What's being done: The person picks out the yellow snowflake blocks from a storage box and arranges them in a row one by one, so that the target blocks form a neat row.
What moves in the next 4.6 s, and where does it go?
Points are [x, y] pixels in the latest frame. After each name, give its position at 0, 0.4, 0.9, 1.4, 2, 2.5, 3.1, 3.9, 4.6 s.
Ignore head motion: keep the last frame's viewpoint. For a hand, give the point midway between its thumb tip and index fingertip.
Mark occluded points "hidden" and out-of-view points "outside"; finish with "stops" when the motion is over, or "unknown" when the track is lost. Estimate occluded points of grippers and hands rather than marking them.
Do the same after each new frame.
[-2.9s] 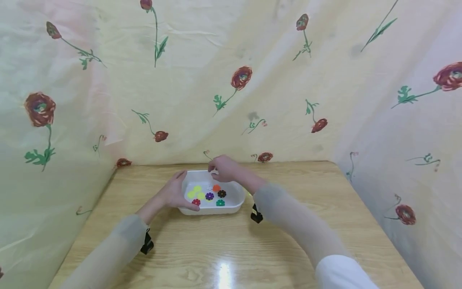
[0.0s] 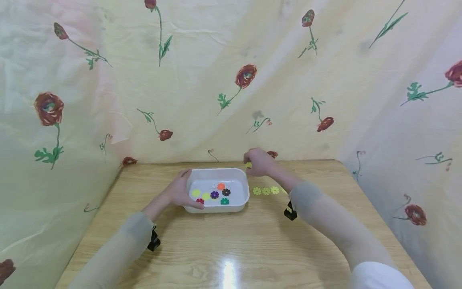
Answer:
yellow snowflake block: [249, 165] [265, 167] [278, 171] [287, 176] [293, 182] [294, 187] stops
right hand: [254, 167] [270, 168] [285, 172] [293, 177] [299, 183] [302, 188] [301, 191] [300, 190] [290, 172]

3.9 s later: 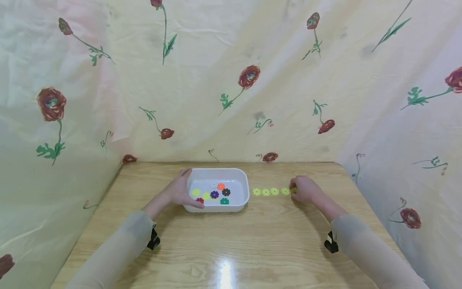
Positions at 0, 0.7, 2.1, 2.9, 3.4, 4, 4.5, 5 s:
yellow snowflake block: [206, 195] [206, 195] [206, 195] [206, 195] [206, 195] [204, 195] [204, 195] [208, 186]
right hand: [300, 192] [290, 174] [224, 168] [213, 183] [211, 190] [210, 198] [209, 199] [213, 188]

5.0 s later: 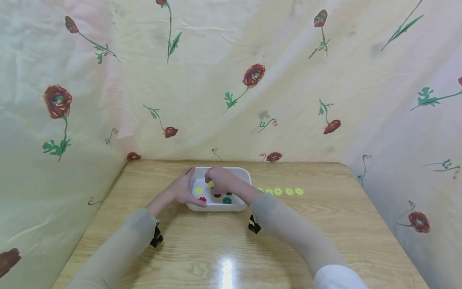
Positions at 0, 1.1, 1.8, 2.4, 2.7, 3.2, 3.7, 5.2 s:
yellow snowflake block: [211, 185] [238, 172] [258, 171] [272, 172] [280, 175] [290, 178] [300, 180] [307, 191]
right hand: [216, 187] [243, 174] [263, 172] [277, 173] [286, 177] [296, 179] [306, 182] [314, 193]

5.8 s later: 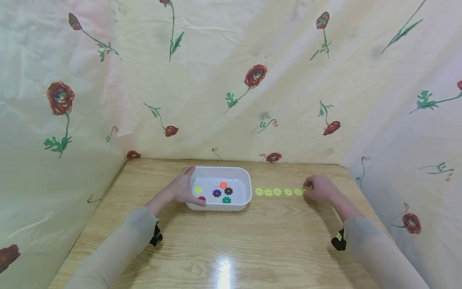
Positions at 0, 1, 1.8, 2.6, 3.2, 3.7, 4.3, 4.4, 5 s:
yellow snowflake block: hidden hidden hidden hidden hidden hidden [215, 192] [217, 189] [240, 173]
right hand: [312, 190] [285, 168] [256, 164] [224, 186] [223, 197] [218, 193] [221, 195] [223, 192] [245, 176]

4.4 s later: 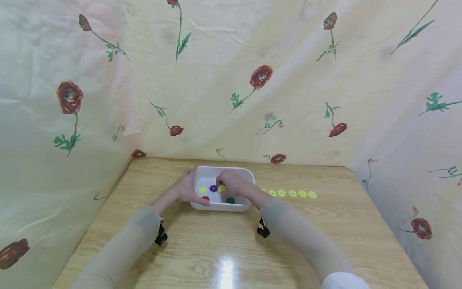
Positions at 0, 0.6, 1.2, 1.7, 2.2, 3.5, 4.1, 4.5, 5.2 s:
yellow snowflake block: [222, 189] [245, 174] [258, 173] [271, 174] [282, 174] [306, 179] [314, 184] [318, 189] [322, 195]
right hand: [227, 191] [249, 176] [262, 175] [276, 175] [287, 174] [312, 180] [320, 185] [324, 190] [328, 198]

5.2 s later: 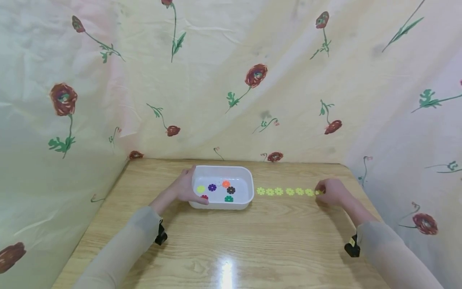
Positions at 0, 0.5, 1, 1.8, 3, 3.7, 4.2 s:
right hand: [325, 195] [324, 195] [324, 193] [294, 166] [241, 164] [221, 173] [211, 181]

